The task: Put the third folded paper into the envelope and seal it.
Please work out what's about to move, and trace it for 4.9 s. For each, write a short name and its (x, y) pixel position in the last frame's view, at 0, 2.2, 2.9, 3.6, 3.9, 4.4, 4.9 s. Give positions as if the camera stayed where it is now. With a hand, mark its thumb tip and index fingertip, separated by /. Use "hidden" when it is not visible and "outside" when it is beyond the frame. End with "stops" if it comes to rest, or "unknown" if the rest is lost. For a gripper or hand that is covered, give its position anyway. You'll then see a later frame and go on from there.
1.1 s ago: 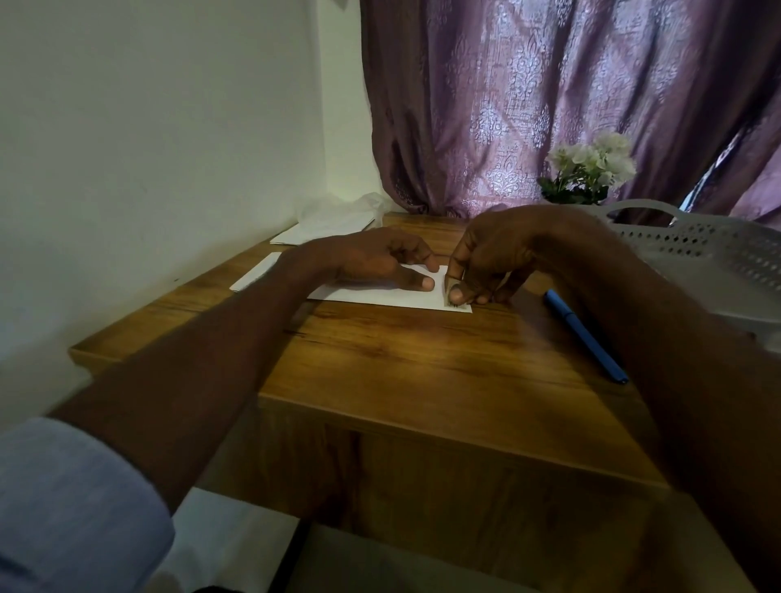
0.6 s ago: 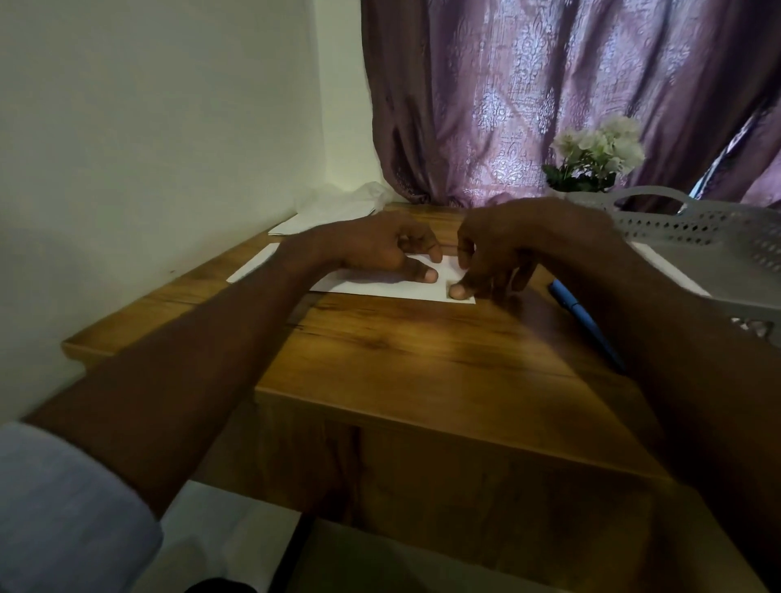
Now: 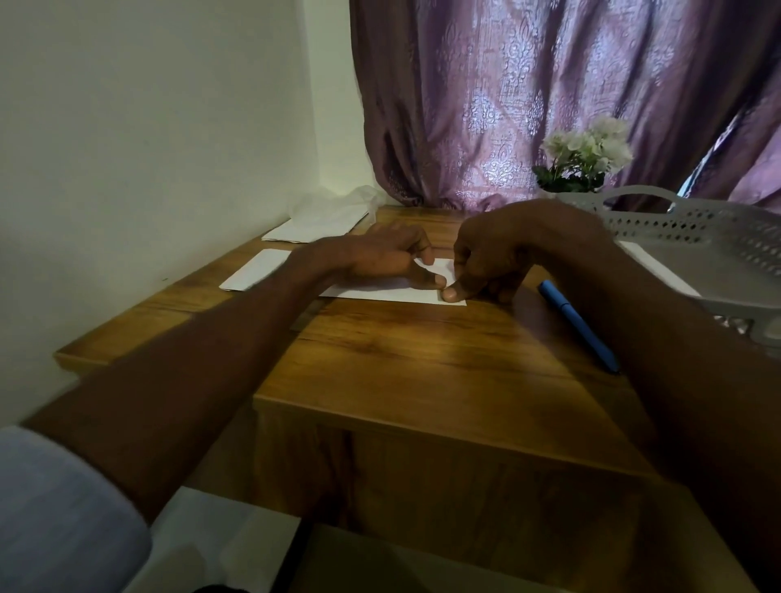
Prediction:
left hand: (441, 279)/(430, 263) (431, 278)/(431, 264) (444, 277)/(429, 263) (440, 275)/(428, 261) (439, 274)/(428, 262) (437, 274)/(428, 262) (428, 230)/(409, 243)
right hand: (448, 298)/(464, 286) (428, 289)/(461, 295) (451, 275)/(468, 285) (438, 291)/(462, 290) (427, 282)/(466, 293) (441, 281)/(467, 290) (460, 261)/(472, 265)

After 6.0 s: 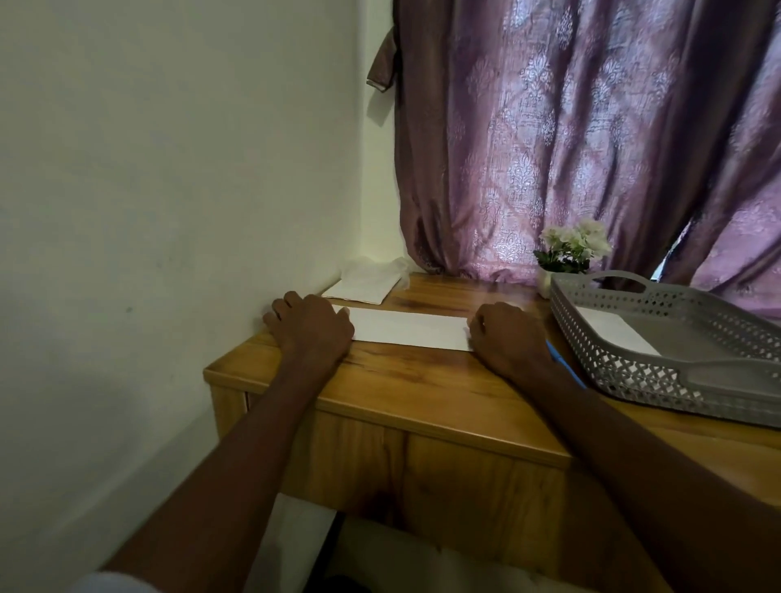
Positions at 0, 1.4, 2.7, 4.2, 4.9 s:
white stamped envelope: (386, 325) (449, 249) (635, 340) (647, 338) (647, 338)
left hand: (342, 310)/(313, 314) (357, 228)/(355, 238) (565, 267)/(553, 276) (565, 279)/(567, 286) (461, 316)/(450, 310)
right hand: (476, 314)/(483, 325) (496, 230)/(492, 225) (663, 353)/(687, 356) (668, 301)/(678, 297) (494, 310)/(504, 300)

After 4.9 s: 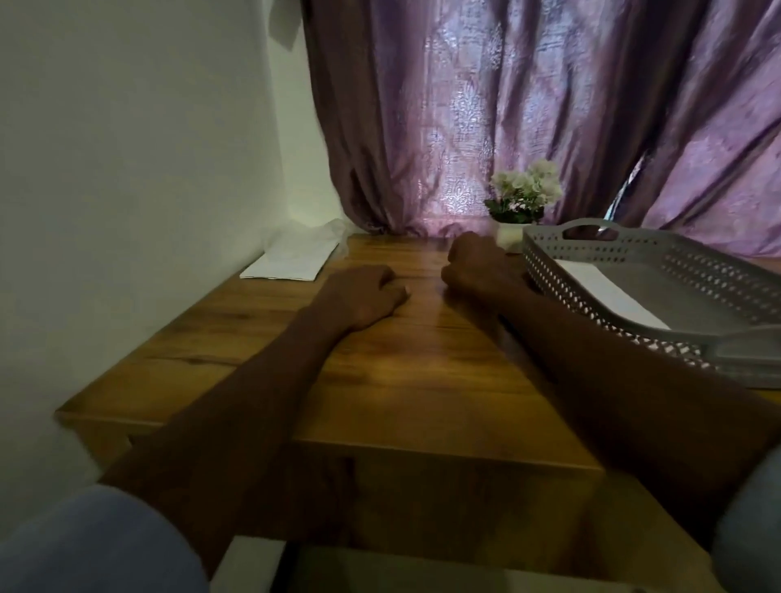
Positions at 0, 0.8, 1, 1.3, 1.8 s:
right hand: (446, 274)/(456, 260) (481, 266)/(484, 272) (507, 304)/(516, 298) (498, 305)/(511, 309) (474, 280)/(489, 280)

